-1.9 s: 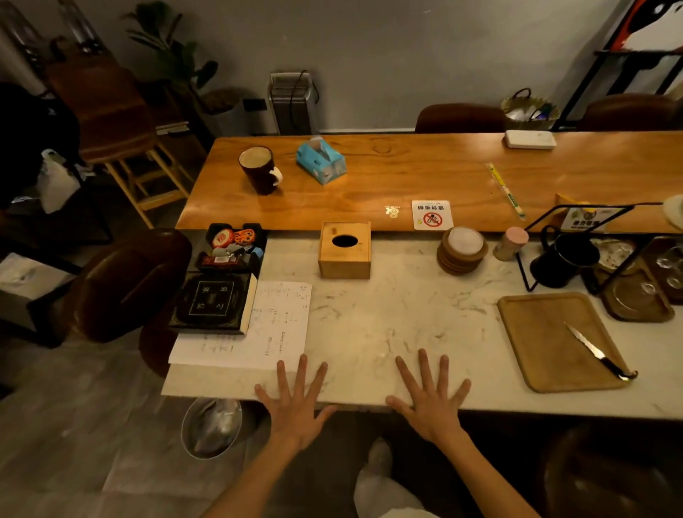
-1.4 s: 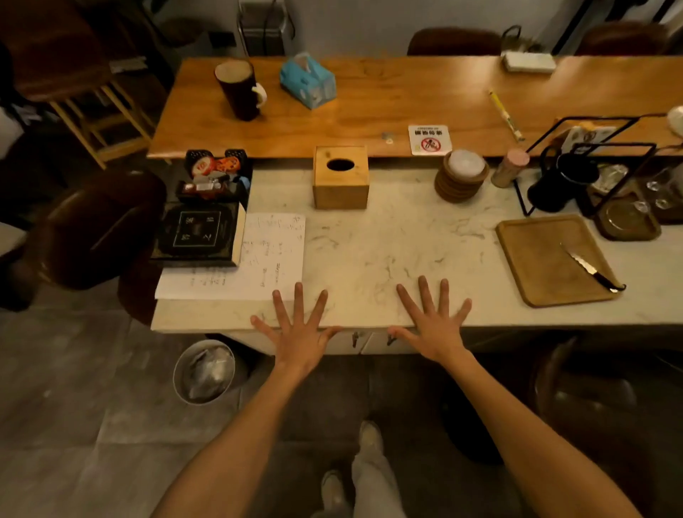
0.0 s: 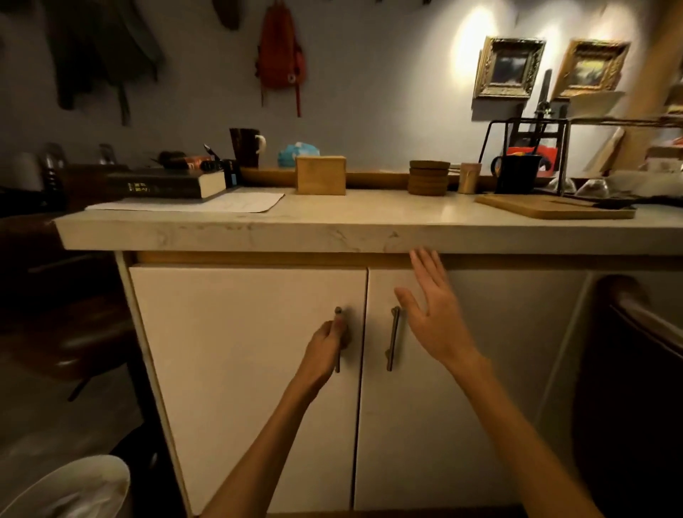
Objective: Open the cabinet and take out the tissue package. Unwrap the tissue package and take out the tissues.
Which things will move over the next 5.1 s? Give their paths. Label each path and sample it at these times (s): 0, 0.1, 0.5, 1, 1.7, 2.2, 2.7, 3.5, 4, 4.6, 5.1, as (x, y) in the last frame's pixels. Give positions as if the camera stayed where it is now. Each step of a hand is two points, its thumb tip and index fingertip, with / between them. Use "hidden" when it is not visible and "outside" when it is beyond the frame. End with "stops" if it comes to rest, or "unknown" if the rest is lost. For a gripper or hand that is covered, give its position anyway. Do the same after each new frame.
white cabinet door with bar handle: (254, 385) (253, 395) outside outside (13, 510) (13, 510) outside (246, 432) (263, 386) (254, 346) (254, 346)
clear plastic bag: hidden hidden hidden hidden (233, 364) (222, 373) (268, 394) (424, 395) (464, 401) (402, 256) outside
stack of white tissues: hidden hidden hidden hidden (255, 371) (260, 391) (267, 414) (408, 407) (450, 414) (400, 283) outside
left hand: (341, 315)/(352, 336) (339, 320)/(350, 346) (167, 366)/(152, 365) outside unknown
right hand: (398, 284)/(416, 249) (387, 306)/(398, 272) (230, 488)/(162, 435) (75, 391)/(1, 339) (277, 379)/(262, 365) (237, 406)/(233, 365) (265, 400)/(260, 383) (423, 394)/(421, 351) (467, 405)/(461, 382) (419, 263)/(394, 273) outside

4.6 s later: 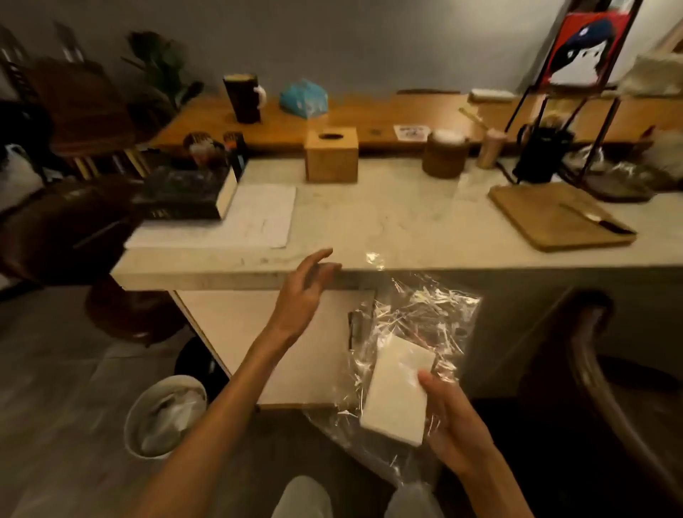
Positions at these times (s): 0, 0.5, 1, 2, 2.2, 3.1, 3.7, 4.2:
clear plastic bag: (400, 379) (391, 108) (384, 70) (380, 173) (378, 174) (440, 27) (414, 89) (401, 75)
stack of white tissues: (398, 389) (367, 152) (364, 171) (360, 190) (364, 196) (385, 154) (400, 124) (391, 123)
left hand: (339, 270)/(336, 251) (283, 104)/(297, 88) (343, 103)/(370, 83) (320, 153)/(330, 137) (322, 143)/(326, 152) (475, 8)/(465, 8) (392, 62)/(394, 65) (354, 68)/(359, 68)
right hand: (413, 374)/(395, 359) (406, 133)/(375, 139) (418, 123)/(415, 159) (415, 153)/(404, 151) (421, 145)/(414, 150) (407, 34)/outside (413, 38)/(401, 25) (352, 43)/(353, 45)

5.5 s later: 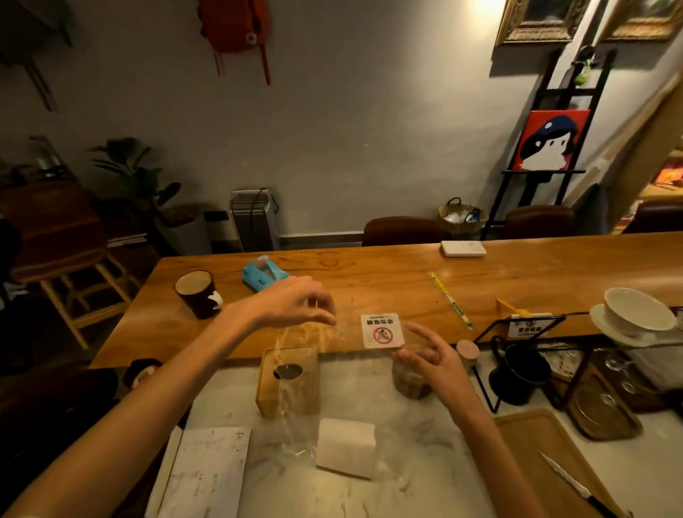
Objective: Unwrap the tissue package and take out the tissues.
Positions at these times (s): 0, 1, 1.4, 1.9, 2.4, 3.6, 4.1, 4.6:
clear plastic bag: (347, 401) (336, 468) (356, 517) (358, 509) (314, 438) (164, 329) (177, 404) (178, 446)
stack of white tissues: (346, 448) (337, 476) (335, 496) (336, 474) (338, 443) (380, 366) (365, 439) (365, 443)
left hand: (337, 319)/(336, 313) (326, 402)/(314, 397) (350, 450)/(336, 442) (343, 444)/(336, 433) (312, 378)/(313, 369) (79, 271)/(113, 260) outside/(126, 492) outside/(168, 499)
right hand: (398, 354)/(406, 325) outside (347, 491)/(351, 476) (345, 472)/(343, 447) (310, 446)/(316, 426) (388, 366)/(382, 352) (370, 441)/(374, 430) (372, 443)/(395, 422)

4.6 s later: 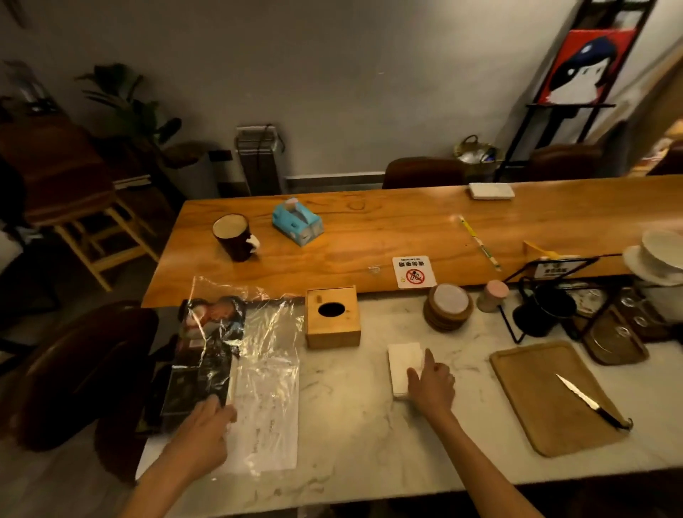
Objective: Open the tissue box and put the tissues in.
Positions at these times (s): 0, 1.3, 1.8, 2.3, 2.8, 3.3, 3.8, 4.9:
stack of white tissues: (406, 370) (407, 370) (407, 370) (407, 370) (407, 370) (411, 372) (427, 380) (474, 411)
wooden tissue box: (333, 316) (342, 395) (344, 415) stops
left hand: (221, 431)/(242, 415) (301, 381)/(316, 373) (318, 429)/(313, 394) (316, 425)/(306, 385) (316, 426)/(309, 392) (422, 388)/(416, 395) (421, 394)/(400, 385) (468, 423)/(450, 387)
right hand: (411, 369)/(430, 352) (376, 382)/(356, 380) (355, 441)/(372, 390) (361, 397)/(356, 388) (351, 342)/(351, 344) (414, 360)/(405, 342) (437, 377)/(430, 353) (475, 422)/(496, 373)

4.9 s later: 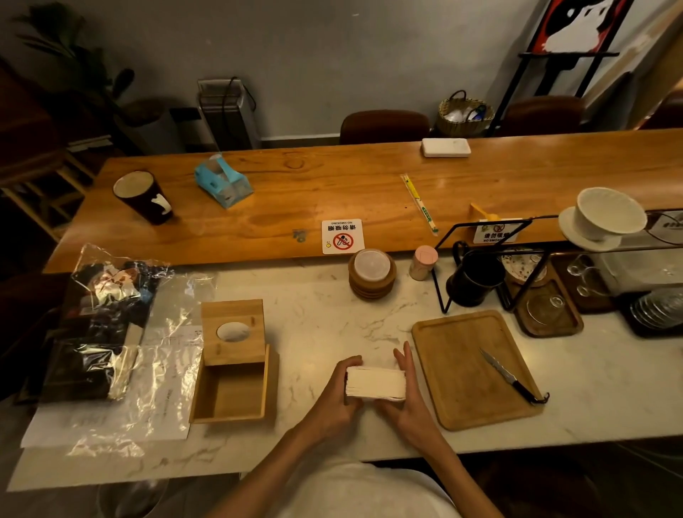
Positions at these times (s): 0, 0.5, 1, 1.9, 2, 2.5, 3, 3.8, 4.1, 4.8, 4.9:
stack of white tissues: (376, 383) (376, 383) (366, 378) (273, 356) (218, 369) (232, 392) (238, 385) (232, 396) (235, 396) (231, 393) (230, 393)
wooden tissue box: (235, 386) (235, 386) (235, 386) (231, 387) (229, 388) (228, 389) (229, 386) (225, 390) (221, 391) (225, 390) (226, 389)
left hand: (368, 396)/(358, 358) (361, 393)/(364, 364) (338, 378)/(337, 339) (212, 350)/(206, 357) (208, 354)/(204, 355) (211, 353)/(204, 355) (212, 352)/(205, 355) (211, 351)/(207, 355) (210, 351)/(203, 357) (213, 350)/(207, 356) (212, 349)/(214, 349)
right hand: (369, 396)/(404, 345) (371, 393)/(403, 343) (364, 382)/(366, 356) (263, 360)/(275, 333) (215, 381)/(216, 345) (232, 395)/(221, 374) (210, 389)/(228, 375) (228, 391)/(222, 368) (232, 395)/(224, 369) (202, 423)/(215, 401) (205, 423)/(217, 400)

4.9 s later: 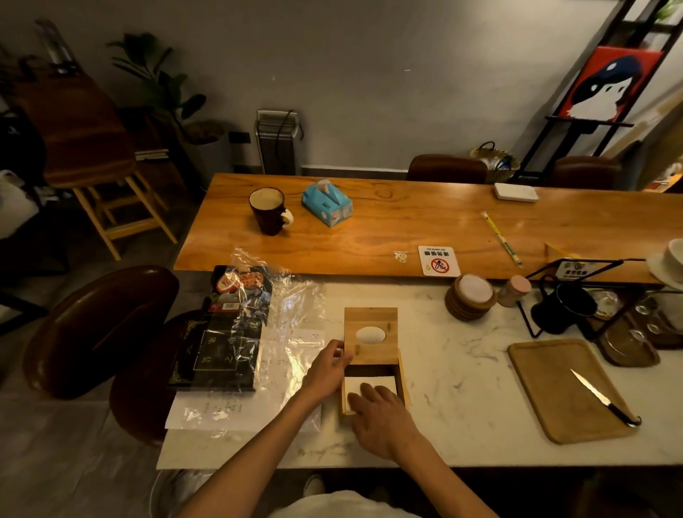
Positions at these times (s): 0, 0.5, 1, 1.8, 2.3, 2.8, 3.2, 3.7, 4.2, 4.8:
stack of white tissues: (370, 391) (375, 389) (375, 389) (375, 389) (375, 389) (375, 389) (375, 381) (380, 302) (378, 292) (378, 291)
wooden tissue box: (374, 386) (373, 384) (376, 383) (376, 383) (377, 378) (375, 380) (375, 380) (380, 306) (378, 295) (377, 295)
left hand: (354, 350)/(349, 350) (356, 389)/(357, 380) (356, 402)/(353, 400) (340, 342)/(347, 333) (342, 330)/(360, 342) (345, 373)/(333, 354) (353, 367)/(353, 367) (361, 291)/(363, 295) (370, 295)/(350, 277) (371, 333)/(359, 299)
right hand: (355, 415)/(353, 397) (378, 398)/(389, 386) (384, 407)/(386, 401) (423, 346)/(410, 339) (422, 332)/(394, 345) (411, 366)/(412, 352) (416, 368)/(394, 370) (410, 288)/(389, 296) (401, 287)/(402, 284) (389, 336)/(400, 301)

